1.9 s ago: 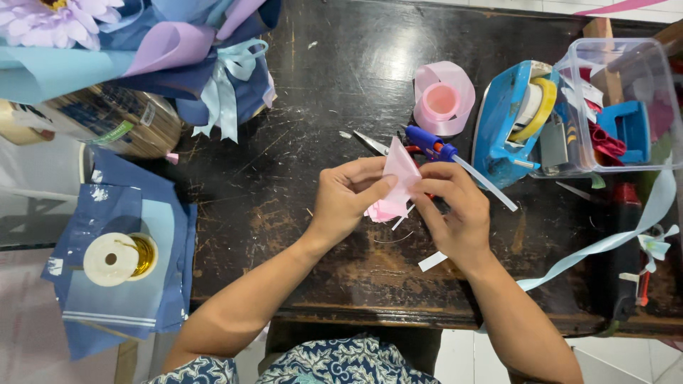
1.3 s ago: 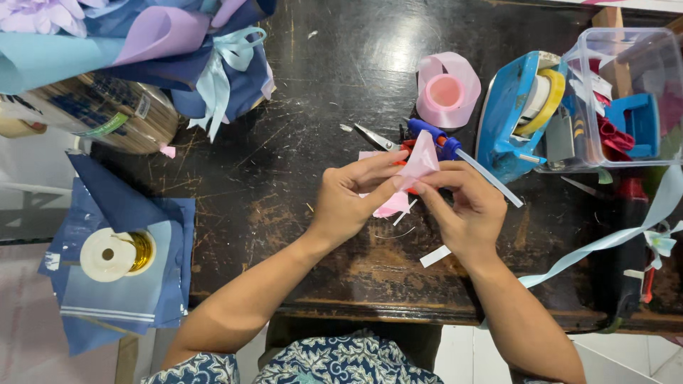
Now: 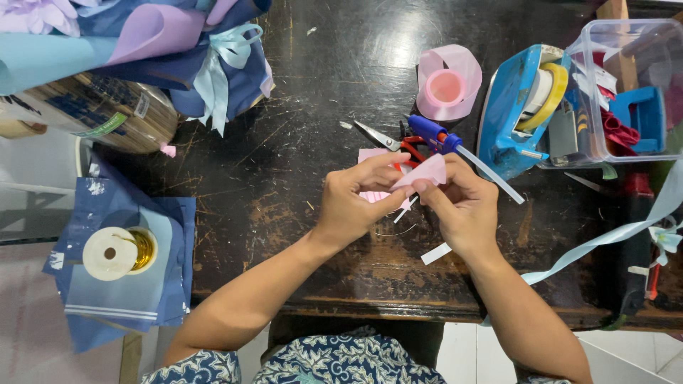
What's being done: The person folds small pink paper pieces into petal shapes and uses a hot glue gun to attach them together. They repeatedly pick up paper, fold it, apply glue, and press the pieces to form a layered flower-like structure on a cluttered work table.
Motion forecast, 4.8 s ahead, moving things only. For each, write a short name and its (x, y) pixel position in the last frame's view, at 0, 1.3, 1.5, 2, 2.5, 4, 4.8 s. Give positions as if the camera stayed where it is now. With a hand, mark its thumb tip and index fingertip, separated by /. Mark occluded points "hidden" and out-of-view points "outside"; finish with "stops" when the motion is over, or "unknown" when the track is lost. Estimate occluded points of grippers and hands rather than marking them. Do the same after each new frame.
folded pink petal piece: (424, 174) (423, 187) (422, 187) (417, 185) (407, 187) (404, 158) (388, 153)
blue hot glue gun: (434, 134) (434, 134) (434, 134) (434, 134) (434, 134) (485, 136) (484, 151)
left hand: (412, 193)/(407, 155) (416, 196)/(415, 187) (416, 198)/(414, 190) (413, 195)/(406, 190) (402, 187)/(397, 174) (396, 169)/(394, 145) (376, 150)/(376, 139)
right hand: (414, 178)/(419, 190) (423, 181)/(424, 187) (422, 181)/(423, 185) (417, 182)/(420, 180) (409, 192)/(415, 191) (438, 159)/(448, 144) (465, 164)/(439, 165)

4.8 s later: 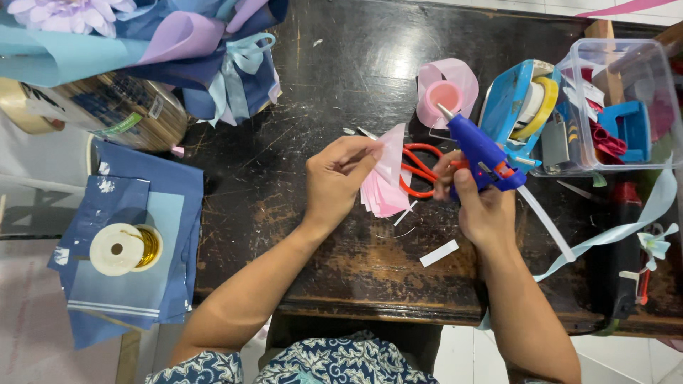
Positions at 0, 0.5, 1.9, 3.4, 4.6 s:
blue hot glue gun: (481, 154) (482, 158) (456, 170) (440, 171) (442, 171)
right hand: (463, 166)/(438, 169) (464, 164)/(456, 166) (436, 177)/(438, 184) (426, 178)/(440, 197) (428, 177)/(440, 199)

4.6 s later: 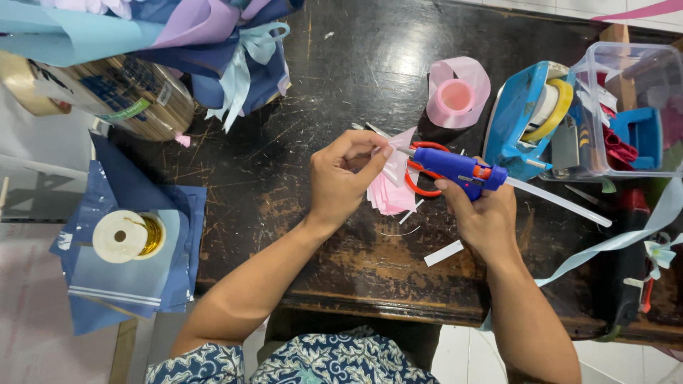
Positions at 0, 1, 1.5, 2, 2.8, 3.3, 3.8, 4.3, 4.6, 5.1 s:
folded pink petal piece: (398, 155) (394, 143) (395, 138) (395, 138) (395, 139) (384, 140) (389, 144) (420, 185) (418, 195) (413, 201)
blue hot glue gun: (456, 170) (469, 168) (463, 168) (460, 169) (484, 155) (453, 146) (447, 144) stops
left hand: (389, 149)/(384, 142) (381, 144)/(379, 135) (388, 149)/(383, 131) (389, 150)/(384, 132) (388, 150)/(381, 132) (373, 132)/(371, 125) (377, 136)/(369, 123) (413, 179)/(412, 150) (415, 188)/(419, 156) (414, 188)/(418, 158)
right hand: (438, 176)/(449, 198) (442, 178)/(452, 190) (441, 178)/(452, 197) (440, 177)/(452, 197) (463, 163)/(457, 181) (441, 161)/(458, 157) (418, 209)/(454, 232) (458, 168)/(452, 146) (433, 173)/(430, 180) (427, 184)/(426, 181)

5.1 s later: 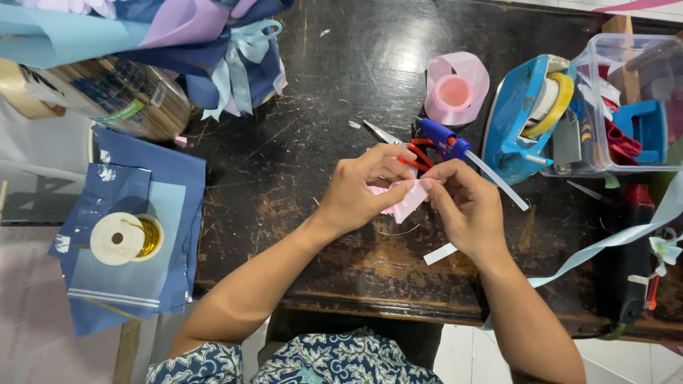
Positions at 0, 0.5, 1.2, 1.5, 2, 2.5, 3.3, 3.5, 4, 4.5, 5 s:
folded pink petal piece: (410, 199) (404, 197) (404, 194) (404, 196) (407, 199) (404, 200) (405, 200) (403, 202) (397, 178) (420, 169) (417, 170)
left hand: (411, 187)/(414, 156) (407, 184)/(408, 162) (410, 174)/(401, 154) (406, 171)/(394, 146) (412, 180)/(401, 157) (408, 185)/(405, 155) (414, 192)/(412, 153) (411, 194)/(413, 161) (399, 161)/(388, 136) (413, 187)/(408, 140) (414, 188)/(406, 147)
right hand: (424, 182)/(423, 179) (418, 179)/(418, 177) (425, 182)/(411, 176) (430, 182)/(408, 178) (413, 189)/(412, 189) (410, 189)/(408, 193) (413, 189)/(413, 199) (413, 192)/(411, 199) (409, 201)/(400, 204) (423, 193)/(414, 194) (417, 190)/(419, 188)

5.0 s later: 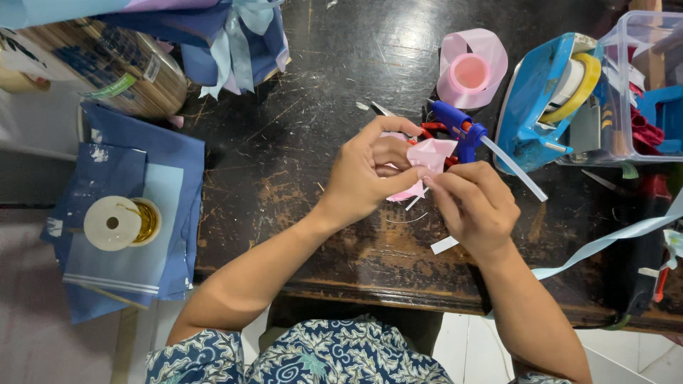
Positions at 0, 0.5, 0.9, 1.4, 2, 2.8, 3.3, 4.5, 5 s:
folded pink petal piece: (430, 156) (435, 162) (438, 162) (438, 155) (421, 178) (437, 162) (440, 164) (388, 102) (357, 100)
left hand: (427, 174)/(419, 130) (433, 184)/(430, 147) (433, 184)/(428, 151) (434, 178)/(428, 150) (433, 170)/(431, 162) (431, 182)/(425, 122) (433, 179)/(428, 138) (372, 107)/(365, 99) (346, 107)/(340, 102)
right hand: (430, 177)/(431, 175) (436, 173)/(452, 172) (437, 175)/(442, 169) (432, 162)/(435, 170) (420, 175)/(422, 171) (452, 170)/(462, 133) (440, 157)/(439, 167) (420, 172)/(421, 179) (426, 182)/(433, 188)

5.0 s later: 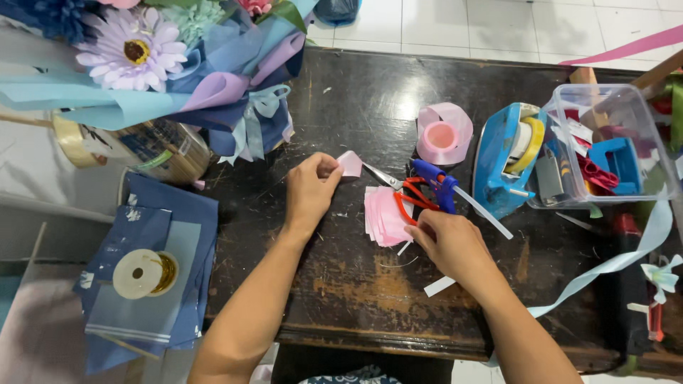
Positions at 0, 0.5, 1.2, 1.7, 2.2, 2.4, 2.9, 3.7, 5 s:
blue hot glue gun: (437, 180) (436, 180) (443, 175) (442, 177) (453, 173) (463, 170) (472, 175) (453, 189) (450, 188)
flat pink rectangular piece: hidden hidden (384, 201) (381, 206) (381, 192) (384, 195) (390, 202) (387, 189) (380, 180)
left hand: (341, 169)/(337, 166) (366, 185)/(364, 172) (391, 207)/(386, 180) (387, 203)/(385, 195) (379, 184)/(376, 179) (377, 187)/(377, 183) (391, 199)/(396, 187) (388, 193)/(388, 174) (383, 187)/(381, 166)
right hand: (414, 231)/(421, 236) (429, 207)/(459, 210) (438, 202)/(451, 198) (436, 205)/(450, 204) (441, 194)/(447, 194) (447, 184)/(443, 192) (461, 177)/(450, 196) (440, 194)/(443, 230) (438, 194)/(436, 219)

